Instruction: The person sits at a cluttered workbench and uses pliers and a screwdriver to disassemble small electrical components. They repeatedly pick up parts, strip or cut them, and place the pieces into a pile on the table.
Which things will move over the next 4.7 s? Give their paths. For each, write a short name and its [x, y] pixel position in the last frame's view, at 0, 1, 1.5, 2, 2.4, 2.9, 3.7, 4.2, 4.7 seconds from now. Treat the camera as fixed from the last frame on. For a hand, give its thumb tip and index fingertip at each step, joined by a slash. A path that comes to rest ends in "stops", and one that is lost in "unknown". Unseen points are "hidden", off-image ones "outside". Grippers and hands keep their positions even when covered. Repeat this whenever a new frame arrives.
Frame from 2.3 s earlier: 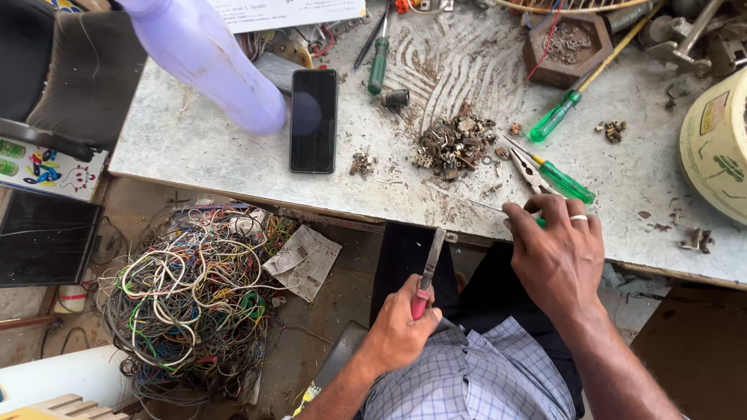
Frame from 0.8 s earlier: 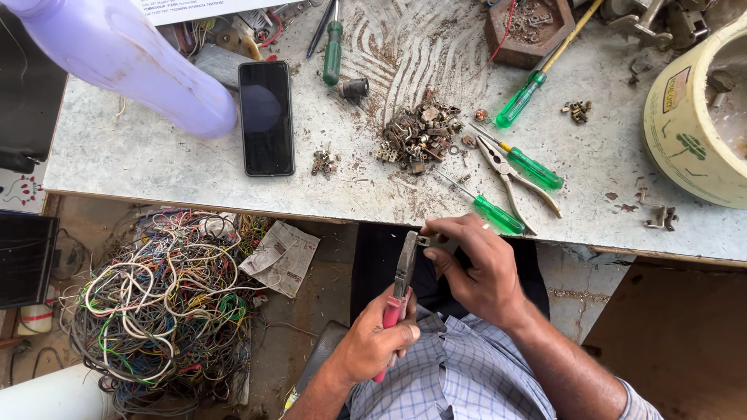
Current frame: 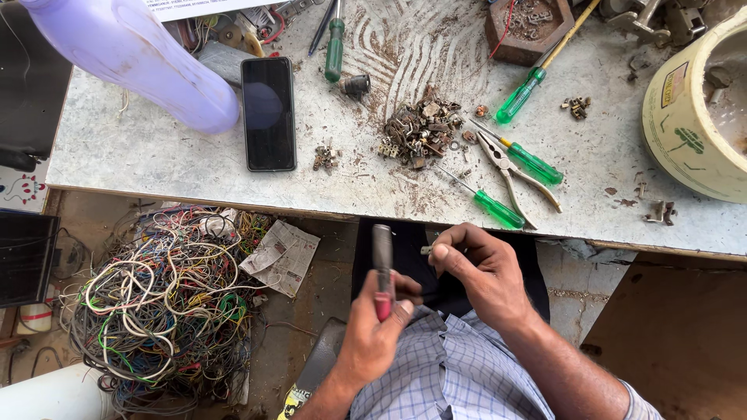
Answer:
red-handled combination pliers: [383, 289] [358, 273] [353, 272] [359, 268] [361, 267] [360, 268] [294, 179] [295, 254] [299, 276]
small flat metal terminal: [427, 250] [409, 278] [405, 277] [405, 283] [404, 282] [406, 283] [438, 283] [471, 252] [592, 233]
left hand: [409, 300]/[405, 283] [398, 282]/[384, 270] [394, 282]/[378, 266] [396, 283]/[383, 269] [395, 279]/[385, 272] [397, 278]/[384, 272] [331, 189]/[314, 178] [333, 249]/[318, 241] [329, 262]/[323, 251]
right hand: [439, 250]/[435, 255] [419, 276]/[419, 281] [415, 275]/[415, 278] [413, 276]/[414, 282] [414, 277]/[416, 284] [417, 276]/[417, 285] [449, 279]/[447, 285] [483, 257]/[476, 253] [609, 242]/[612, 245]

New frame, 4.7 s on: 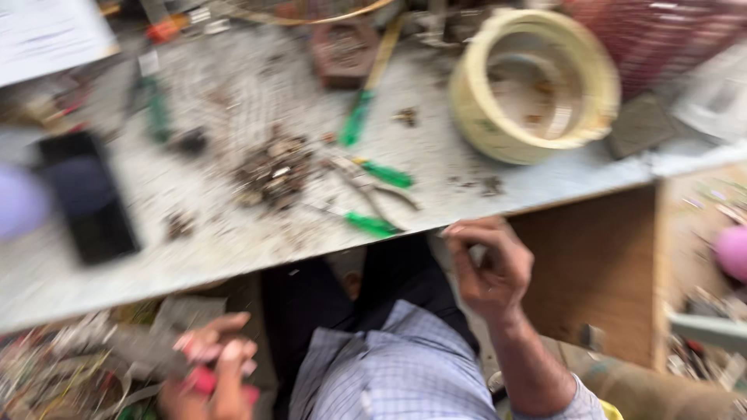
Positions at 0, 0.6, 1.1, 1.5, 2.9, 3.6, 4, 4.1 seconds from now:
red-handled combination pliers: [187, 367] [208, 354] [249, 364] [260, 364] [283, 361] [288, 356] [289, 351] [297, 344]
left hand: [221, 338]/[210, 328] [232, 344]/[248, 332] [280, 365]/[270, 348] [278, 369]/[275, 349] [281, 369]/[279, 353] [287, 366]/[288, 341] [292, 360]/[296, 335] [299, 351]/[305, 328]
right hand: [459, 237]/[461, 239] [670, 136]/[674, 125] [443, 147]/[443, 144] [421, 126]/[420, 120] [341, 180]/[340, 175] [392, 199]/[392, 194] [508, 176]/[518, 173] [517, 178]/[527, 173]

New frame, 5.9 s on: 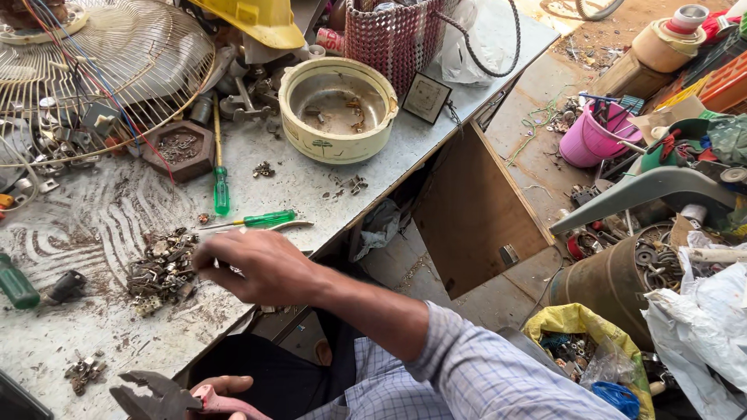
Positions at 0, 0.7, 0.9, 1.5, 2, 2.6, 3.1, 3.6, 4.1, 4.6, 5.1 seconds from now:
red-handled combination pliers: hidden outside outside outside outside outside outside outside [226, 398] [252, 396] [247, 396]
small brass screw terminal: hidden [209, 395] [202, 392] [213, 387] [214, 395] [212, 407] [221, 395] [228, 375] [246, 338] [241, 331] [237, 328]
right hand: [205, 278]/[199, 269] [221, 400]/[215, 398] [220, 396]/[213, 391] [234, 379]/[223, 370] [237, 388]/[229, 381] [225, 416]/[215, 400] [235, 386]/[230, 384] [240, 367]/[236, 368] [254, 339]/[254, 333] [243, 336]/[246, 325] [245, 342]/[243, 332]

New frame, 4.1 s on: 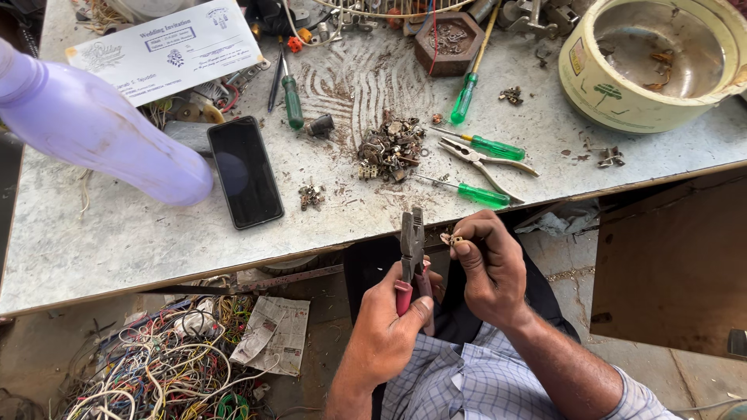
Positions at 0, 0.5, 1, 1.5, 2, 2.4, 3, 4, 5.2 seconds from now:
red-handled combination pliers: [411, 276] [431, 289] [429, 286] [415, 279] [417, 282] [418, 281] [415, 281] stops
small brass screw terminal: [449, 239] [451, 231] [448, 226] [436, 227] [436, 223] [435, 218] [430, 221] [425, 221] [421, 222]
left hand: [430, 299]/[434, 282] [448, 316]/[449, 287] [449, 309]/[450, 290] [424, 298]/[416, 246] [433, 306]/[428, 257] [437, 308]/[438, 278] [434, 305]/[435, 284] [434, 304]/[441, 280] [432, 299]/[433, 271]
right hand: [457, 244]/[457, 240] [452, 236]/[462, 228] [449, 242]/[454, 233] [445, 240]/[444, 229] [442, 233]/[441, 229] [439, 229]/[445, 220] [436, 237]/[435, 225] [431, 232]/[434, 222] [424, 235]/[427, 225]

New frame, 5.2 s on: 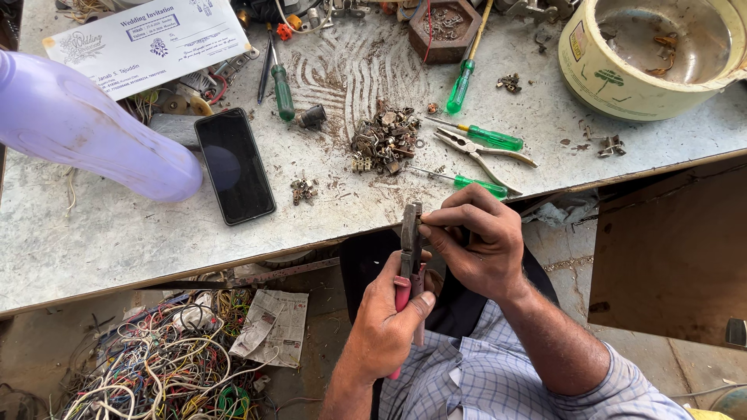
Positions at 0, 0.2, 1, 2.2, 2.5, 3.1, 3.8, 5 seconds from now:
red-handled combination pliers: [409, 275] [408, 274] [388, 266] [372, 267] [369, 267] [367, 272] [347, 284] [347, 279]
small green screwdriver with steel shaft: [461, 181] [461, 181] [461, 181] [443, 231] [441, 238] [436, 260] [411, 310] [416, 285]
small brass screw terminal: [419, 216] [417, 216] [388, 207] [373, 214] [368, 217] [370, 229] [339, 272] [344, 261]
left hand: [430, 295]/[432, 266] [431, 292]/[435, 263] [422, 284]/[415, 253] [410, 284]/[400, 248] [409, 283]/[395, 248] [405, 274]/[394, 251] [388, 268]/[379, 263] [381, 262]/[376, 259]
right hand: [422, 230]/[425, 220] [420, 227]/[423, 216] [486, 181]/[488, 170] [452, 236]/[451, 222] [450, 242]/[451, 230] [444, 266]/[448, 250] [410, 317]/[414, 302] [418, 294]/[417, 273]

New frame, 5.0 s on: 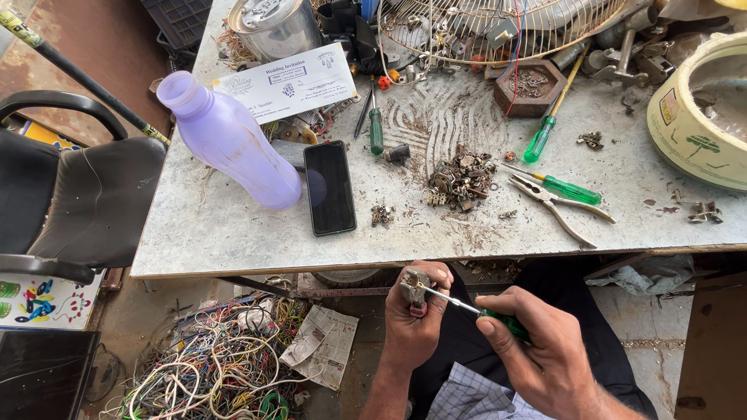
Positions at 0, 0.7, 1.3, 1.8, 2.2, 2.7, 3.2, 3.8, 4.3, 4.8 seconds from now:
red-handled combination pliers: [416, 297] [426, 286] [420, 283] stops
small green screwdriver with steel shaft: [483, 313] [487, 264] [473, 250] [474, 244] [474, 238] stops
small brass screw terminal: [414, 280] [427, 244] [413, 236] stops
left hand: [448, 287]/[445, 283] [448, 302]/[443, 270] [444, 294]/[433, 269] stops
right hand: [482, 323]/[484, 302] [485, 277]/[487, 259] [471, 263]/[472, 246] [469, 259]/[470, 238] [468, 253]/[470, 234] [468, 248]/[471, 235] [465, 252]/[466, 240] [462, 255]/[460, 238] [463, 248]/[461, 237] [467, 248]/[461, 234]

